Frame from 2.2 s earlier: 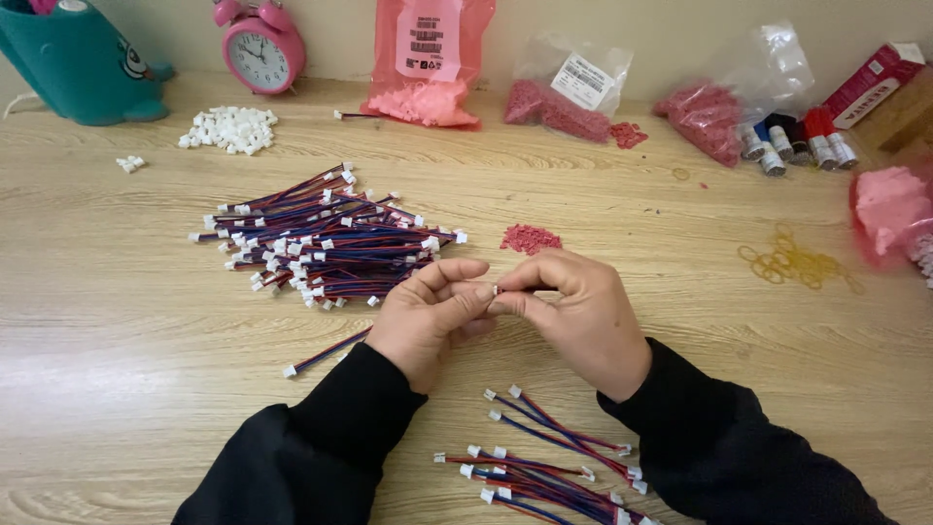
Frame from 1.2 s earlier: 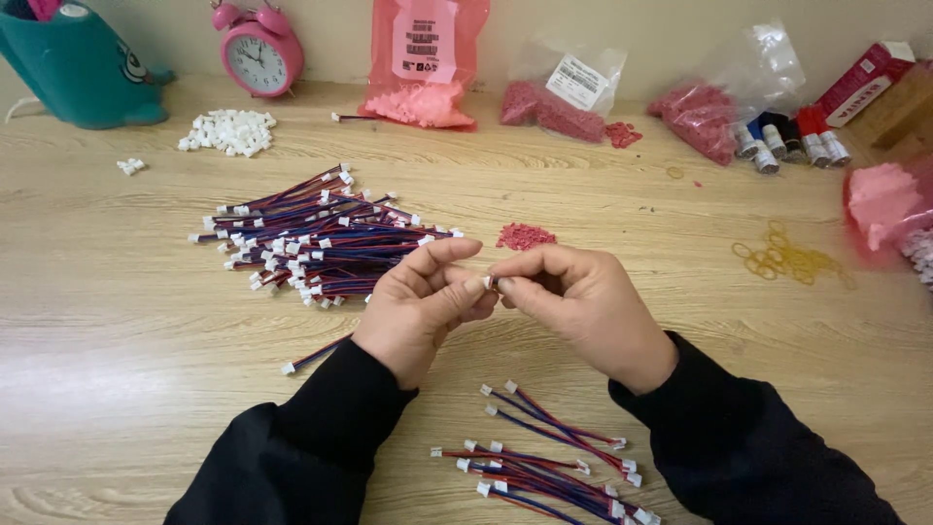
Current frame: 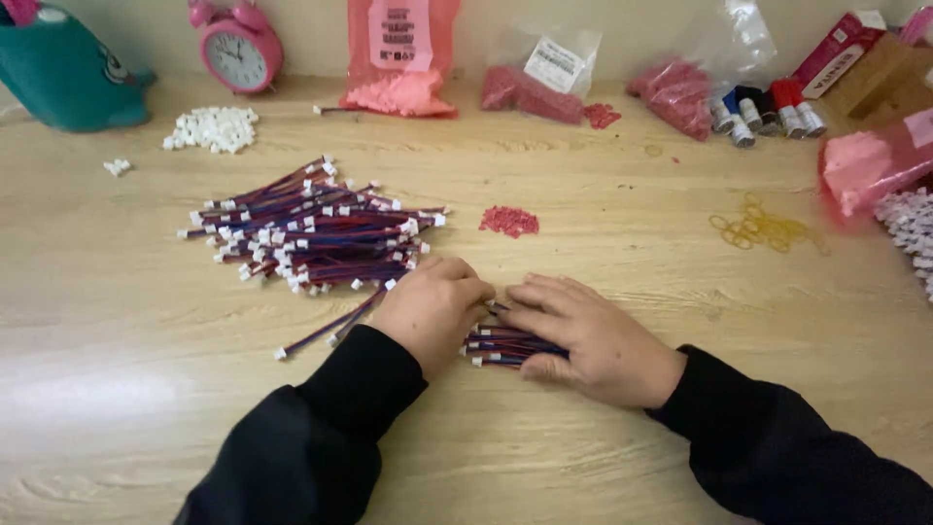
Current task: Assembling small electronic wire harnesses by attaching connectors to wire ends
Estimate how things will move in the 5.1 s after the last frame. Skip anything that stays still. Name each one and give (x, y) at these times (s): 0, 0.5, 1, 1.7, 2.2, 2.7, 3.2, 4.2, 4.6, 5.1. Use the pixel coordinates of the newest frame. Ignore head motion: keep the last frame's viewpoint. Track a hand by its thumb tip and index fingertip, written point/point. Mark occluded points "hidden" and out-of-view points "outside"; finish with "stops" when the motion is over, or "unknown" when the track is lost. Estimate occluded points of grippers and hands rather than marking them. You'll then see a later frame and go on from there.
red and blue wire with white connectors: (538, 340) (541, 309) (542, 291) (546, 287) (527, 276) (521, 268) (498, 258) (489, 258) (491, 256) (495, 239)
left hand: (486, 311)/(489, 299) (497, 298)/(495, 293) (501, 297)/(501, 280) (492, 277)/(502, 267) (485, 261)/(487, 250) (484, 251)/(488, 246) (484, 247)/(490, 248) (479, 251)/(482, 251) (481, 250)/(485, 248) (467, 240)/(476, 240)
right hand: (514, 371)/(498, 309) (538, 226)/(536, 217) (532, 207)/(512, 207) (512, 223)/(517, 226) (530, 208)/(519, 198) (499, 229)/(486, 218) (482, 232)/(467, 226) (483, 246)/(471, 238) (489, 248)/(480, 234) (484, 245)/(479, 242)

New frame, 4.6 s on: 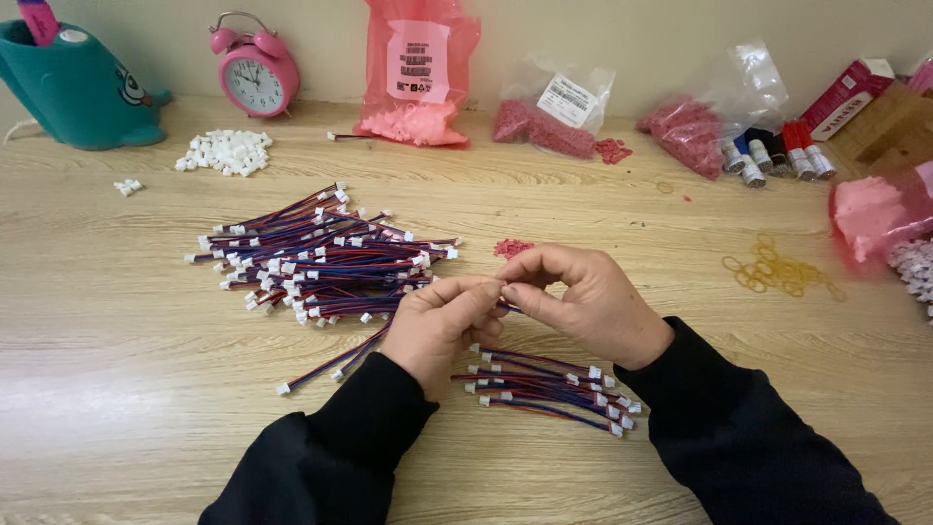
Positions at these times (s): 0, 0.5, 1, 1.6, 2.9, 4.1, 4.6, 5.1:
red and blue wire with white connectors: (513, 306) (519, 288) (520, 286) (521, 288) (516, 286) hidden hidden hidden
red and blue wire with white connectors: (534, 357) (534, 357) (534, 357) (534, 357) (534, 357) (528, 345) (554, 353) (539, 334)
left hand: (495, 289)/(500, 287) (482, 278)/(489, 278) (479, 275)/(490, 284) (482, 284)/(488, 274) (480, 281)/(476, 261) (458, 302)/(465, 281) (492, 340)/(503, 328) (485, 306)/(487, 291)
right hand: (506, 290)/(497, 276) (501, 287)/(497, 285) (506, 286)/(499, 280) (503, 288)/(499, 284) (512, 289)/(497, 285) (531, 341)/(545, 346) (537, 295)/(536, 290) (514, 271)/(524, 274)

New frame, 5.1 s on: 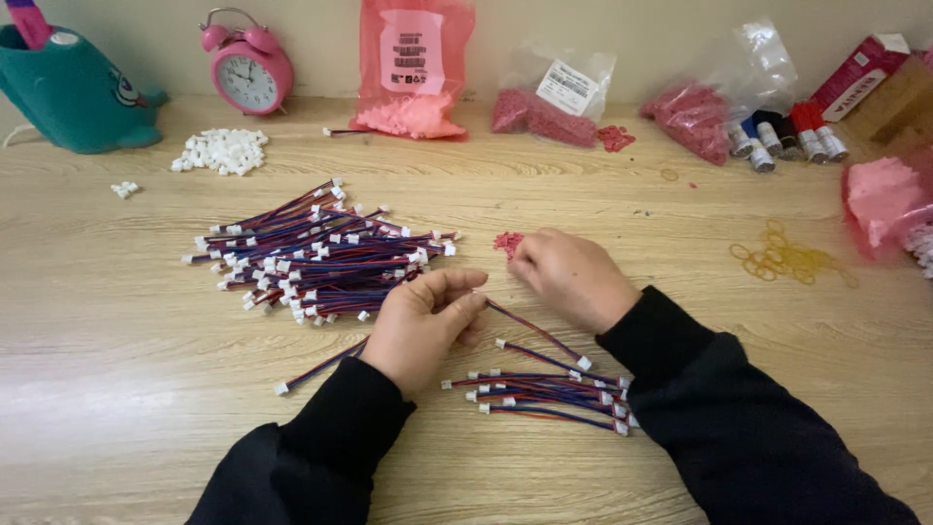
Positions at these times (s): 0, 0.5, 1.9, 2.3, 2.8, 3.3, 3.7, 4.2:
red and blue wire with white connectors: (535, 327) (533, 291) (506, 297) (502, 297) (513, 297) (414, 224) hidden hidden
red and blue wire with white connectors: (555, 363) (555, 363) (555, 363) (555, 363) (555, 363) (555, 363) (530, 326) (542, 315)
left hand: (481, 299)/(483, 283) (488, 277)/(496, 277) (490, 297)/(486, 270) (485, 293)/(478, 261) (491, 299)/(486, 268) (361, 238)/(357, 206) (447, 293)/(454, 265) (492, 312)/(497, 301)
right hand: (511, 263)/(521, 265) (530, 275)/(523, 251) (493, 292)/(498, 290) (491, 295)/(481, 293) (501, 303)/(489, 299) (517, 340)/(520, 330) (532, 330)/(539, 324) (552, 266)/(525, 259)

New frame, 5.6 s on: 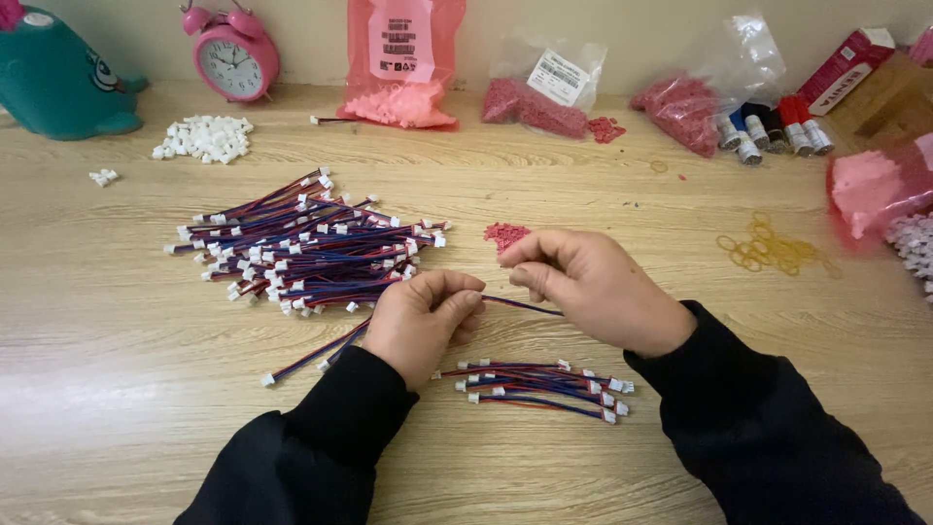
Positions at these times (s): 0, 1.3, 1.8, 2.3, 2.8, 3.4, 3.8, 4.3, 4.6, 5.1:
red and blue wire with white connectors: (529, 306) (501, 293) (511, 284) (509, 285) (510, 287) (495, 300) (490, 295) (420, 250) (448, 255) (448, 255)
red and blue wire with white connectors: hidden hidden hidden hidden hidden hidden (527, 369) (507, 371) (522, 334) (536, 333)
red and blue wire with white connectors: hidden hidden hidden hidden hidden hidden hidden hidden (570, 360) (555, 376)
left hand: (476, 299)/(482, 290) (472, 286)/(469, 269) (476, 287)/(470, 262) (475, 284)/(471, 256) (478, 287)/(472, 256) (478, 290)/(473, 258) (481, 294)/(488, 269) (346, 231)/(350, 211) (474, 329)/(483, 317) (483, 311)/(486, 296)
right hand: (516, 271)/(504, 269) (485, 291)/(478, 284) (482, 287)/(485, 286) (487, 281)/(478, 280) (488, 286)/(483, 286) (494, 296)/(479, 288) (488, 301)/(475, 294) (497, 383)/(513, 368) (532, 339)/(545, 338) (559, 274)/(553, 270)

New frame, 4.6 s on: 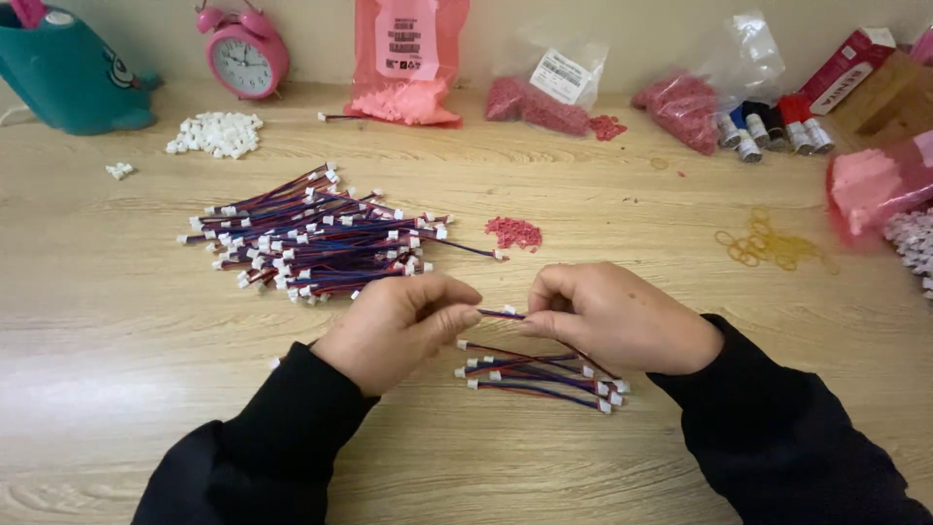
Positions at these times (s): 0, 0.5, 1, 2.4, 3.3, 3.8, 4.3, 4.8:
red and blue wire with white connectors: (518, 316) (532, 318) (547, 338) (522, 301) (499, 268) (488, 257) stops
red and blue wire with white connectors: (566, 346) (551, 360) stops
left hand: (472, 313)/(481, 302) (482, 297)/(484, 282) (507, 318)/(514, 310) (479, 276)/(479, 272) (471, 265)/(472, 254) (462, 257)/(459, 242) stops
right hand: (527, 323)/(541, 321) (555, 262)/(550, 258) (477, 254)/(485, 248) (516, 252)/(516, 248) (495, 251)/(491, 237) (476, 253)/(469, 253) (473, 251)/(463, 249) (465, 254)/(464, 251)

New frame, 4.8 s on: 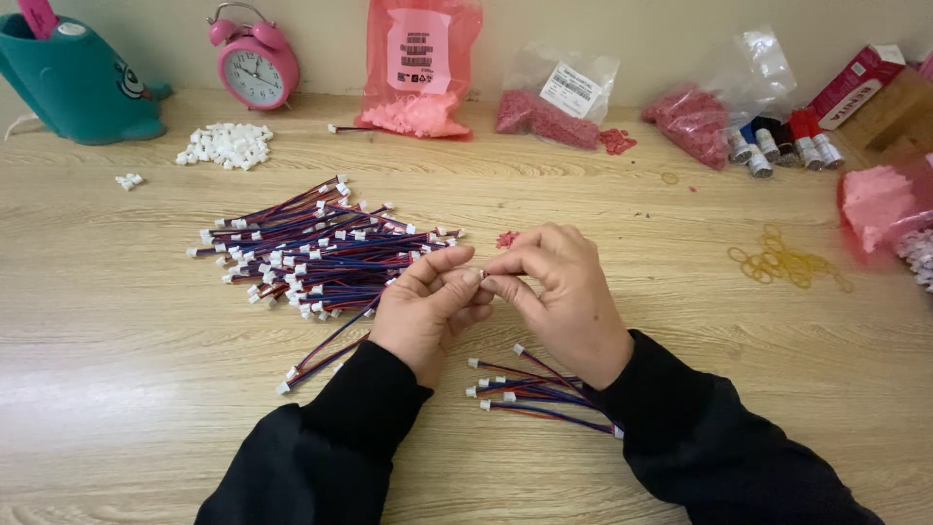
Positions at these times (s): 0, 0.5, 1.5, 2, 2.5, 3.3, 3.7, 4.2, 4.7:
red and blue wire with white connectors: (503, 279) (522, 280) (387, 225) hidden hidden hidden hidden hidden hidden
red and blue wire with white connectors: (563, 379) (563, 379) (567, 382) (551, 341) (549, 319) (549, 316) (521, 296) stops
left hand: (475, 275)/(470, 256) (478, 281)/(474, 255) (337, 228)/(336, 211) (537, 336)/(538, 314) (506, 305)/(507, 295) (492, 297)/(503, 291) (489, 300)/(495, 284) (489, 301)/(495, 288) (497, 295)/(493, 276)
right hand: (481, 275)/(481, 272) (485, 280)/(480, 276) (529, 360)/(539, 342) (547, 346)/(555, 343) (567, 288)/(565, 282) (574, 260)/(566, 254) (530, 300)/(522, 287) (519, 297)/(512, 284) (509, 296)/(499, 290)

